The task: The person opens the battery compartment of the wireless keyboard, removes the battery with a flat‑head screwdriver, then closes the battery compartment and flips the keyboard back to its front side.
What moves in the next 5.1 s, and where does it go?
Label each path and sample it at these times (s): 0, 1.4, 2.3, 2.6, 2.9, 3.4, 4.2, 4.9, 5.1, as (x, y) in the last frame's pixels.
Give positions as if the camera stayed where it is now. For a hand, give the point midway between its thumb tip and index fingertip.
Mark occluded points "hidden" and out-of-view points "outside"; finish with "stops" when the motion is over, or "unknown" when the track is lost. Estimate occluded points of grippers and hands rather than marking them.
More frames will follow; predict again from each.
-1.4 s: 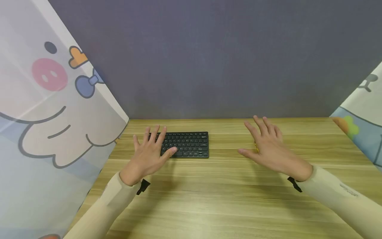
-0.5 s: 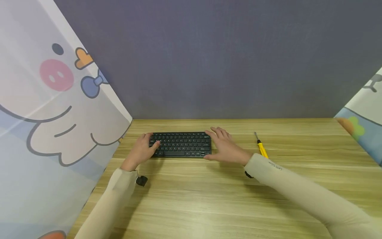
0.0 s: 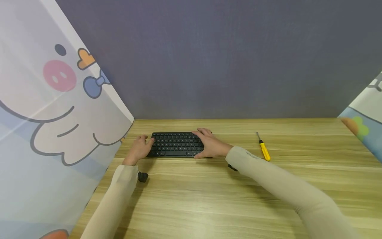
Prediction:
black wireless keyboard: (179, 145) (181, 145) (180, 140) (180, 139) (179, 138) (179, 135) (181, 129) (183, 126) (182, 125)
left hand: (147, 138) (149, 142) (145, 132) (143, 129) (143, 127) (142, 122) (146, 111) (152, 107) (153, 106)
right hand: (192, 145) (177, 147) (175, 142) unknown

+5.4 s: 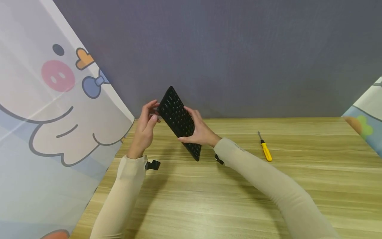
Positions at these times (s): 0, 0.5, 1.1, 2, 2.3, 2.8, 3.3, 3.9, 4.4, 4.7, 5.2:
black wireless keyboard: (181, 123) (188, 122) (196, 122) (205, 121) (206, 121) (207, 122) (209, 121) (211, 122) stops
left hand: (154, 107) (161, 111) (173, 119) (188, 129) (192, 133) (195, 135) (196, 137) (199, 137) stops
right hand: (180, 124) (188, 123) (197, 123) (206, 118) (209, 116) (212, 113) (217, 109) (222, 108) (225, 108) stops

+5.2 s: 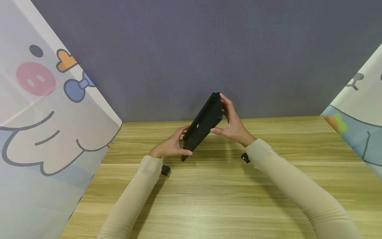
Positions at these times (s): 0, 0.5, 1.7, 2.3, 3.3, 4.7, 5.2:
black wireless keyboard: (202, 125) (202, 128) (202, 135) (204, 138) (204, 143) (203, 147) (203, 147)
left hand: (189, 140) (186, 141) (183, 145) (183, 146) (184, 148) stops
right hand: (215, 112) (220, 116) (228, 127) (232, 134) (231, 140) (229, 146) (229, 146)

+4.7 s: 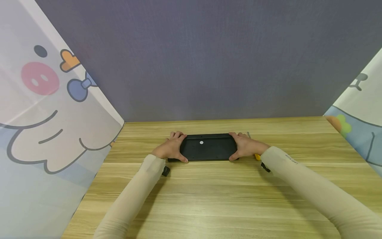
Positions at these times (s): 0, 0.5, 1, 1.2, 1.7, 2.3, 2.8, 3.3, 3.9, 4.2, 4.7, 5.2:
yellow-handled screwdriver: (257, 155) (257, 155) (257, 155) (257, 155) (257, 155) (257, 155) (256, 146) (248, 153) stops
left hand: (187, 150) (186, 149) (180, 148) (178, 148) stops
right hand: (230, 146) (230, 146) (233, 148) (235, 149) (248, 150) (260, 152) (254, 148) (230, 140) (225, 138) stops

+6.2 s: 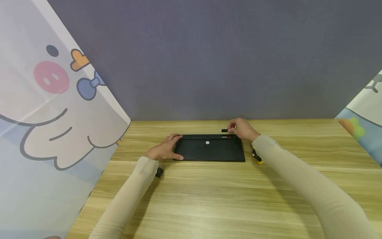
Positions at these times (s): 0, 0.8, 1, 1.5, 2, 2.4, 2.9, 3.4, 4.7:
yellow-handled screwdriver: (260, 162) (260, 162) (260, 162) (260, 162) (260, 162) (260, 162) (260, 162) (254, 149) (252, 142)
right hand: (230, 131) (230, 132) (230, 132) (230, 131) (235, 128) (241, 134) (249, 145) (255, 154) (262, 142)

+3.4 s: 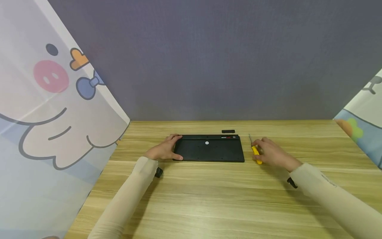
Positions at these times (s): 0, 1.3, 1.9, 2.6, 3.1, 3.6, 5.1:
yellow-handled screwdriver: (255, 149) (253, 142) (250, 133) (242, 129) (238, 128) (234, 124) (242, 125)
right hand: (254, 154) (261, 142) (256, 132) (248, 126) (240, 123) (236, 116) (255, 123)

